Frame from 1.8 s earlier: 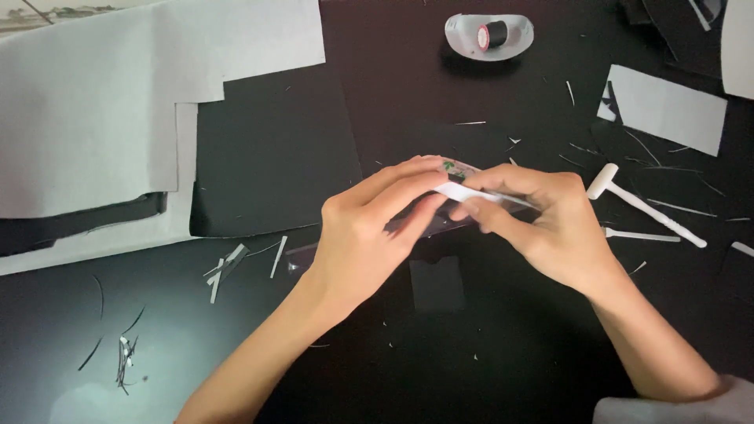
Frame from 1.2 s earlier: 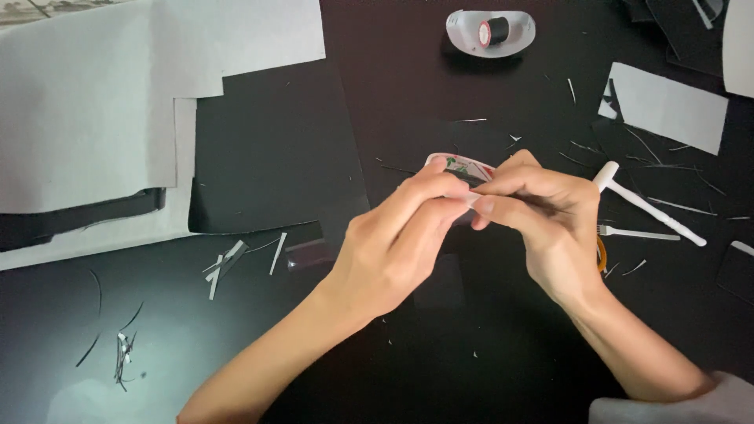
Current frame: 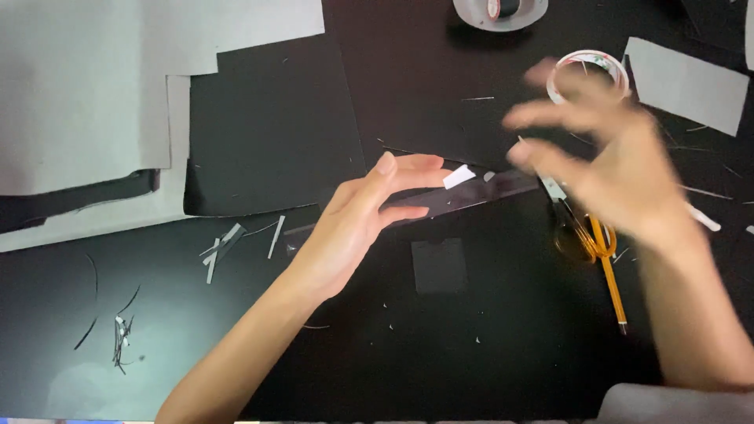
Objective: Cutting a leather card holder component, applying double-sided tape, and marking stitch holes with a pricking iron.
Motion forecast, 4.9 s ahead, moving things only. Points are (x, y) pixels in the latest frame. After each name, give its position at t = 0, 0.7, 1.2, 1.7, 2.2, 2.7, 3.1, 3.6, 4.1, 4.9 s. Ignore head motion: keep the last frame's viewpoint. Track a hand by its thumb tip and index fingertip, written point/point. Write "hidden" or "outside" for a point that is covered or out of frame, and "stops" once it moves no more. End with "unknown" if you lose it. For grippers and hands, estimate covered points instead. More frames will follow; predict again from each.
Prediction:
small white piece of tape: (458, 177) (470, 199) (459, 217) (460, 219) (459, 219) (458, 219) (457, 220) (457, 221) (465, 218) (448, 244)
left hand: (389, 158)/(447, 178) (425, 294)/(425, 262) (415, 291)/(416, 277) (410, 287)/(417, 275) (411, 288)/(419, 274) (410, 287)/(418, 275) (412, 289)/(418, 274) (415, 294)/(424, 281) (416, 296)/(423, 280) (400, 303)/(414, 285)
right hand: (523, 151)/(518, 117) (476, 224)/(480, 202) (456, 275)/(464, 223) (455, 280)/(467, 226) (455, 279)/(466, 227) (456, 276)/(465, 226) (456, 277)/(463, 228) (457, 277)/(463, 228) (458, 273)/(472, 225) (473, 270)/(455, 247)

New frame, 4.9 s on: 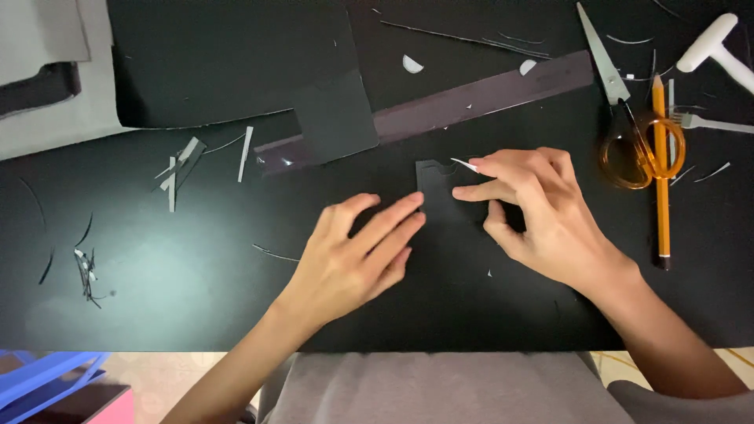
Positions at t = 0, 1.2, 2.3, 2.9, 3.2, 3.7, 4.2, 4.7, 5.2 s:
small white piece of tape: (465, 164) (496, 133) (488, 134) (487, 137) (493, 130) (471, 150) (470, 153) (471, 155) (469, 160)
left hand: (401, 237)/(420, 217) (436, 248)/(439, 209) (417, 244)/(421, 219) (420, 244)/(433, 207) (408, 217)/(432, 207) (396, 220)/(432, 208) (394, 220)/(428, 204) (398, 219)/(429, 203) (404, 222)/(429, 204)
right hand: (494, 196)/(476, 168) (474, 224)/(508, 141) (475, 223)/(498, 143) (473, 226)/(496, 146) (485, 207)/(505, 144) (455, 218)/(480, 155) (457, 223)/(482, 163) (457, 222)/(483, 162) (459, 229)/(484, 164)

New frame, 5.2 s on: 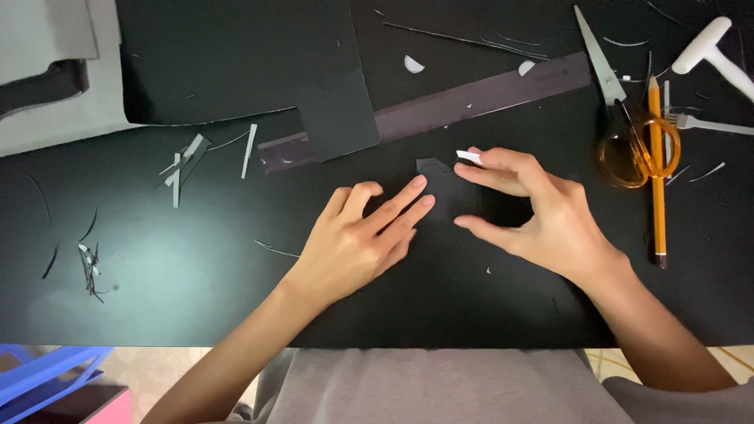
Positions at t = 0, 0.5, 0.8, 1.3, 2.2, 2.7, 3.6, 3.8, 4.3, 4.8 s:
small white piece of tape: (469, 157) (471, 175) (472, 177) (474, 174) (474, 174) (478, 174) (478, 173) (478, 171) (492, 161) (489, 135)
left hand: (405, 219)/(429, 200) (424, 210)/(428, 198) (423, 209)/(426, 200) (423, 210)/(427, 201) (427, 212)/(435, 210) (427, 210)/(436, 210) (423, 209)/(433, 210) (426, 220)/(434, 210) (441, 238)/(448, 203) (444, 244)/(449, 202)
right hand: (459, 225)/(484, 161) (479, 216)/(482, 172) (480, 217)/(482, 177) (478, 214)/(481, 175) (475, 222)/(484, 177) (476, 219)/(491, 178) (475, 217)/(493, 178) (475, 216)/(493, 174) (492, 194)/(511, 163) (477, 197)/(507, 139)

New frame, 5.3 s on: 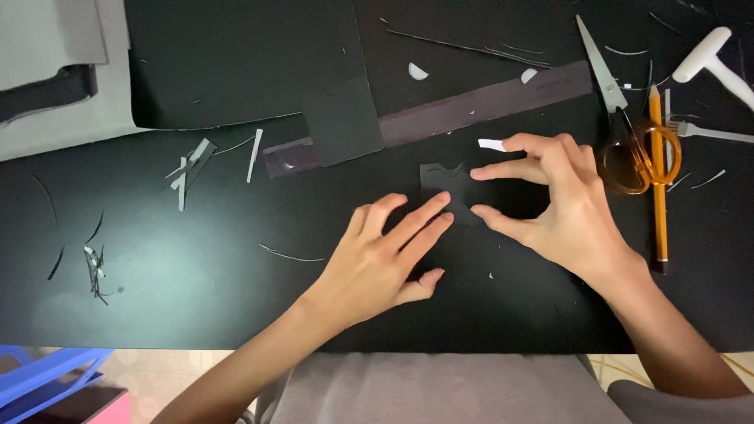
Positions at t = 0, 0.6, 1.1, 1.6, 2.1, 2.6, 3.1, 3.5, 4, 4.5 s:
small white piece of tape: (491, 144) (491, 145) (529, 123) (504, 137) (505, 136) (506, 137) (459, 174) (451, 176) stops
right hand: (478, 208)/(505, 150) (477, 210)/(505, 152) (505, 179)/(545, 138) (479, 205)/(523, 145) (480, 204)/(523, 144) (479, 204)/(523, 145) (466, 172)/(472, 175) (456, 170)/(462, 181) (453, 174)/(469, 176) (452, 176)/(472, 170)

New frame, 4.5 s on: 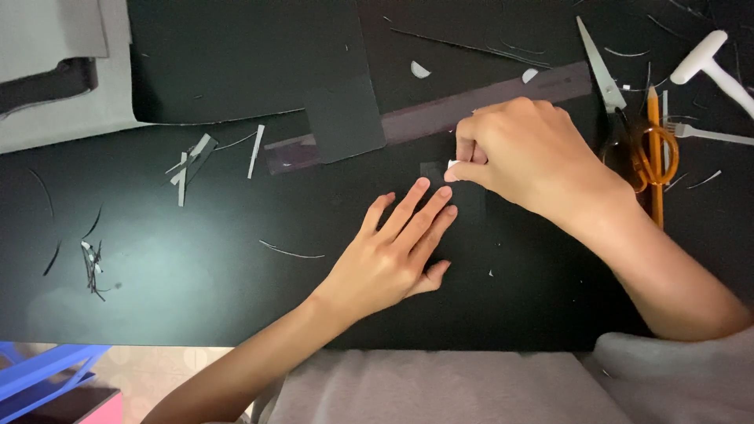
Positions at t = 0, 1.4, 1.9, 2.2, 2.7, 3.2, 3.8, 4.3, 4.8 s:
small white piece of tape: (452, 168) (452, 169) (452, 168) (453, 169) (453, 169) (457, 177) (424, 193) (427, 196) (432, 202)
stacked black leather card holder pieces: (455, 193) (455, 193) (455, 193) (455, 193) (455, 193) (451, 198) (418, 211) stops
left hand: (446, 254)/(452, 210) (444, 253)/(451, 209) (443, 253)/(450, 208) (444, 250)/(450, 210) (451, 250)/(448, 211) (435, 234)/(435, 193) (415, 209)/(401, 221) (417, 210)/(416, 207) (421, 210)/(420, 207)
right hand: (454, 174)/(474, 167) (454, 169)/(481, 156) (451, 173)/(480, 169) (469, 195)/(467, 164) (465, 190)/(471, 165) (462, 196)/(480, 156) (431, 194)/(437, 191) (427, 196)/(425, 186) (431, 204)/(434, 200)

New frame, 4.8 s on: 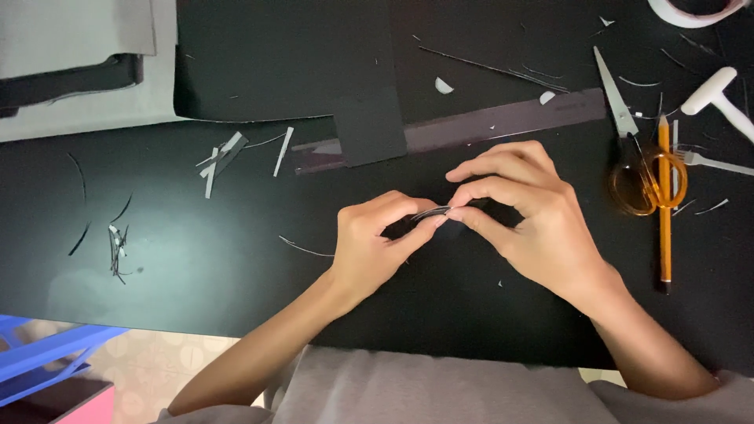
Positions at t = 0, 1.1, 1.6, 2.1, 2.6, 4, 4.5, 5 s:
small white piece of tape: (450, 208) (441, 199) (473, 189) stops
stacked black leather card holder pieces: (436, 213) (441, 217) (469, 209) stops
metal pricking iron: (719, 164) (719, 164) (719, 164) (719, 164) (719, 164) (719, 164) (719, 164) (735, 163)
left hand: (439, 215)/(438, 213) (430, 210)/(433, 202) (431, 209)/(427, 173) (436, 229)/(446, 209) (439, 229)/(449, 206) (429, 239)/(432, 232) (435, 245)/(439, 227) (438, 257)/(446, 238)
right hand: (449, 210)/(453, 206) (459, 215)/(451, 201) (492, 196)/(490, 193) (499, 231)/(496, 204) (494, 229)/(491, 199) (500, 238)/(501, 210) (519, 230)/(522, 206) (708, 169)/(712, 154)

